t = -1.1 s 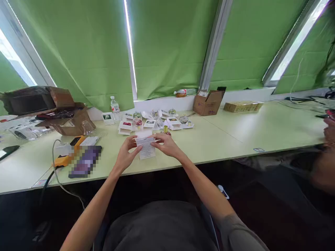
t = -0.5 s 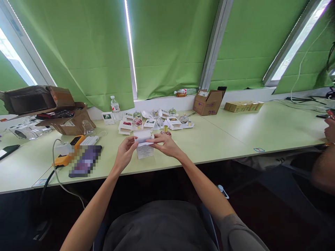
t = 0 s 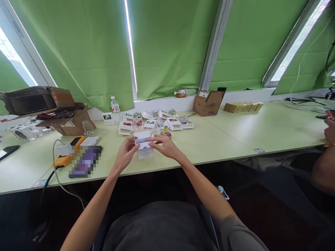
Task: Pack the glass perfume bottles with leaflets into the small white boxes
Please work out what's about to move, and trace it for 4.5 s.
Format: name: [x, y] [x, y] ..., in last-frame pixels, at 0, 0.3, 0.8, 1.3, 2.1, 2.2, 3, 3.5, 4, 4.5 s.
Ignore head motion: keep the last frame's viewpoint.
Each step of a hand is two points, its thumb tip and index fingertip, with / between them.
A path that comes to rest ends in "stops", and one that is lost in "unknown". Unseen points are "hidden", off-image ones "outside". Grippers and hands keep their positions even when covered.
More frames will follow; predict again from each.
left hand: [139, 145]/[138, 138] [140, 145]/[138, 139] [139, 145]/[136, 140] [139, 145]/[137, 138] [142, 148]/[136, 136] [141, 148]/[135, 135] [142, 148]/[136, 135] [142, 149]/[138, 137] [143, 151]/[142, 144] [144, 151]/[143, 146]
right hand: [150, 144]/[146, 140] [150, 144]/[146, 141] [150, 145]/[148, 134] [150, 144]/[149, 133] [156, 136]/[155, 129] [162, 133]/[159, 127] [166, 136]/[166, 133] [168, 139]/[167, 135] [165, 139]/[169, 140] [163, 135]/[168, 137]

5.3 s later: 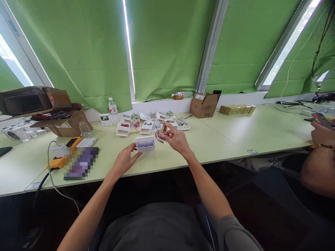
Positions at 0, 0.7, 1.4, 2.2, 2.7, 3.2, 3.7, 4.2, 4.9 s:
pink glass perfume bottle with gold cap: [161, 134] [158, 132] [153, 136] [156, 135] [154, 135] [150, 143] stops
left hand: [141, 152]/[140, 147] [141, 152]/[140, 145] [140, 150]/[136, 136] [141, 152]/[140, 141] [143, 155]/[145, 146] [142, 154]/[144, 142] [141, 154]/[144, 141] [143, 154]/[139, 136] [145, 155]/[148, 147]
right hand: [162, 135]/[163, 123] [161, 135]/[164, 118] [157, 140]/[156, 124] [160, 137]/[160, 121] [159, 139]/[159, 123] [154, 147]/[149, 131] [154, 147]/[149, 131] [155, 146]/[150, 130] [153, 147]/[148, 131]

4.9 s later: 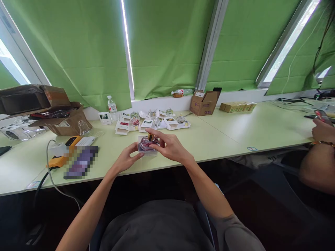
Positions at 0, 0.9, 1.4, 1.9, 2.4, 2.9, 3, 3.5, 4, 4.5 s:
small white box with printed text: [148, 148] [147, 147] [143, 150] stops
pink glass perfume bottle with gold cap: [148, 142] [147, 142] [143, 147] [141, 148] [141, 149] [141, 150] [141, 149] [141, 151] stops
left hand: [144, 154]/[147, 145] [145, 155]/[147, 148] [147, 157]/[146, 151] [146, 157]/[145, 154] stops
right hand: [152, 145]/[146, 129] [152, 145]/[146, 131] [147, 151]/[139, 138] [145, 152]/[136, 143] [146, 153]/[137, 145] [146, 154]/[138, 146] [146, 154]/[138, 146] [146, 155]/[137, 147] stops

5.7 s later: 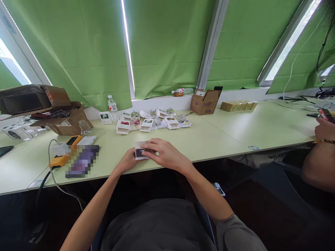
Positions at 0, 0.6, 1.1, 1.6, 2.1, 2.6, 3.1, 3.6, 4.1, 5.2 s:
pink glass perfume bottle with gold cap: [142, 152] [143, 152] [143, 152] [144, 152] [144, 153] [144, 153] [144, 152] [144, 152] [146, 148] [145, 142]
left hand: [147, 157]/[148, 151] [148, 157]/[149, 151] [149, 157]/[149, 151] [148, 158]/[149, 151] [148, 158]/[149, 153] [148, 158]/[148, 153] [148, 157]/[147, 156] [148, 157]/[148, 153] [148, 155]/[149, 150] [139, 148]/[137, 142]
right hand: [145, 154]/[141, 150] [143, 153]/[146, 151] [144, 153]/[147, 152] [147, 152]/[150, 157] [147, 152]/[150, 157] [145, 153]/[152, 157] [146, 153]/[153, 156] [146, 152]/[153, 156] [149, 155]/[147, 150] [150, 145]/[147, 145]

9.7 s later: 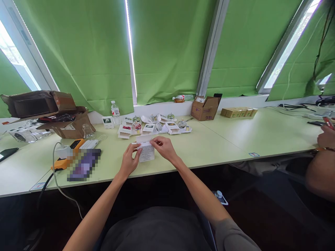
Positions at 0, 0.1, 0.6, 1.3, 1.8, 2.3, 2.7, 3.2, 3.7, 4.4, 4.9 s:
left hand: [141, 150]/[142, 146] [141, 150]/[142, 146] [141, 150]/[140, 142] [141, 150]/[136, 140] [141, 150]/[138, 141] [141, 150]/[140, 143] stops
right hand: [151, 142]/[151, 145] [151, 142]/[151, 145] [152, 141]/[150, 140] [152, 141]/[151, 138] [152, 143]/[152, 146] [152, 142]/[152, 146] [151, 142]/[152, 147] [151, 139]/[147, 144] [157, 137]/[145, 146] [151, 140]/[147, 146] [151, 140]/[146, 140]

